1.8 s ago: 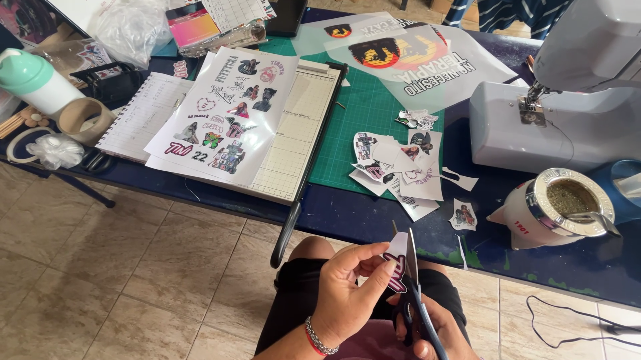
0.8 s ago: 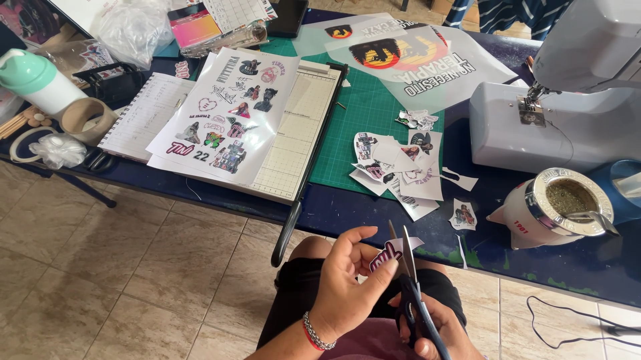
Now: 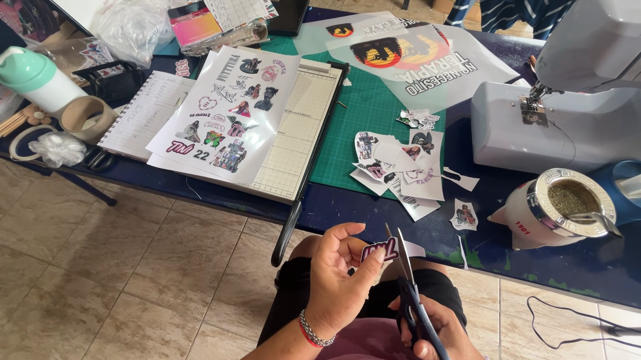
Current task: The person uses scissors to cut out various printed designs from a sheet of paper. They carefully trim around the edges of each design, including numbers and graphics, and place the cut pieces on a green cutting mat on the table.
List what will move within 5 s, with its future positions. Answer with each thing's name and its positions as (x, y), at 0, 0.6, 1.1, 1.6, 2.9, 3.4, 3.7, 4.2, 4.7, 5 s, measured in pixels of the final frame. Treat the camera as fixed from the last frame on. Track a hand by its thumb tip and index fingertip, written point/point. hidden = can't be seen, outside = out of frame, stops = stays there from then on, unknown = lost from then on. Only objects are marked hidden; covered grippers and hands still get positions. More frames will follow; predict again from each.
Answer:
pink TINI lettering sticker: (379, 251) (376, 248) (378, 251) (379, 252) (381, 255) (390, 255) (396, 255) stops
left hand: (380, 253)/(365, 228) (374, 246)/(357, 220) (380, 250)/(372, 238) (383, 252)/(371, 237) (378, 247)/(376, 240) (389, 259)/(383, 247) stops

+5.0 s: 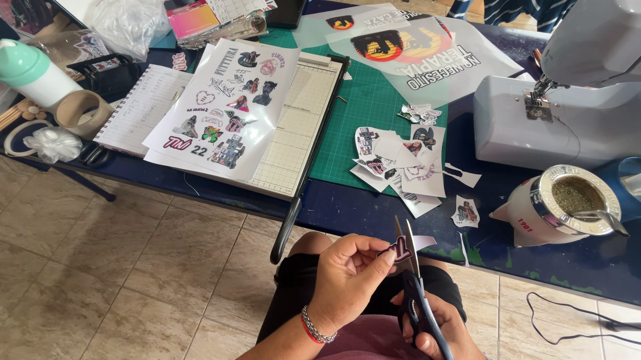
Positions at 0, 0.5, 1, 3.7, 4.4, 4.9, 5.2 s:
pink TINI lettering sticker: (397, 251) (398, 253) (400, 260) (405, 104) stops
white number 22 sticker: hidden hidden hidden hidden (403, 137) (426, 241) (439, 264)
left hand: (392, 256)/(388, 249) (391, 256)/(389, 250) (394, 260)/(392, 255) (405, 119)/(397, 112) (396, 131)/(407, 131) (422, 250)/(418, 225) (435, 277)/(437, 258)

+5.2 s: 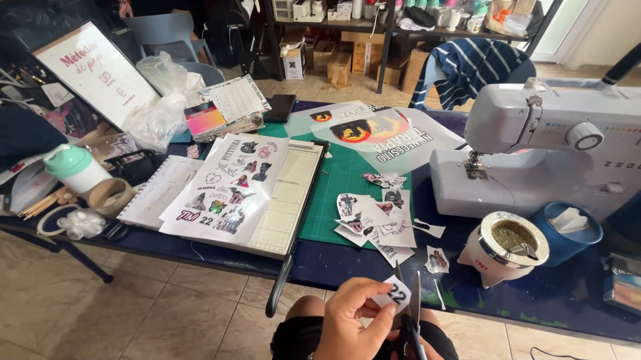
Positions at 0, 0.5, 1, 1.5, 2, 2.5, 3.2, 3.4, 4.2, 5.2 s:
dark-handled scissors: hidden (410, 317) (409, 317) (410, 320) (409, 321) (407, 323) (408, 323) (407, 320) (405, 324) (404, 329)
white number 22 sticker: (394, 294) (391, 290) (389, 287) (391, 288) (390, 285) (386, 283) (390, 286) (389, 288) stops
left hand: (392, 306)/(391, 289) (392, 302)/(387, 286) (390, 299)/(386, 284) (389, 301)/(386, 286) (386, 297)/(383, 286) (378, 291)/(375, 282) (385, 296)/(382, 282) (384, 298)/(381, 283) (377, 291)/(377, 280) (376, 290)/(377, 282)

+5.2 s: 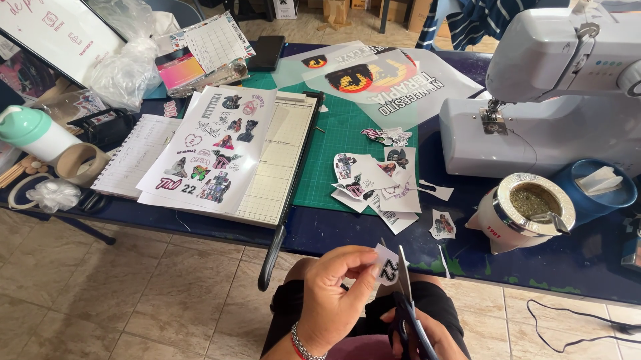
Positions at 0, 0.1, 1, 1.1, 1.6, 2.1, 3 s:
dark-handled scissors: (406, 297) (407, 297) (419, 292) (419, 292) (420, 290) (415, 289) (409, 289)
white number 22 sticker: (387, 267) (388, 268) (402, 273) (402, 273) (404, 273) (395, 270) (386, 268)
left hand: (377, 268)/(377, 259) (378, 269)/(381, 261) (393, 282)/(390, 276) (392, 281)/(391, 275) (395, 281)/(392, 279) (383, 275)/(385, 268) (383, 274)/(380, 259)
right hand: (401, 335)/(383, 320) (399, 333)/(383, 317) (427, 353)/(391, 311) (426, 352)/(391, 311) (428, 352)/(391, 311) (422, 354)/(392, 313) (419, 355)/(391, 318)

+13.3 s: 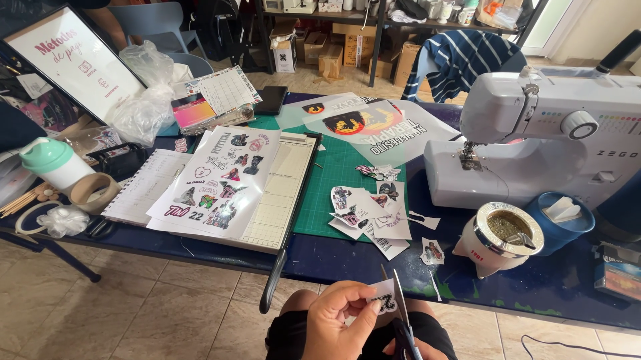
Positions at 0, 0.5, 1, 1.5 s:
left hand: (377, 304)/(375, 293) (376, 303)/(375, 291) (384, 307)/(355, 280) (381, 304)/(356, 284)
right hand: outside/(387, 358) outside/(388, 357) outside/(390, 354) (385, 350)/(379, 350)

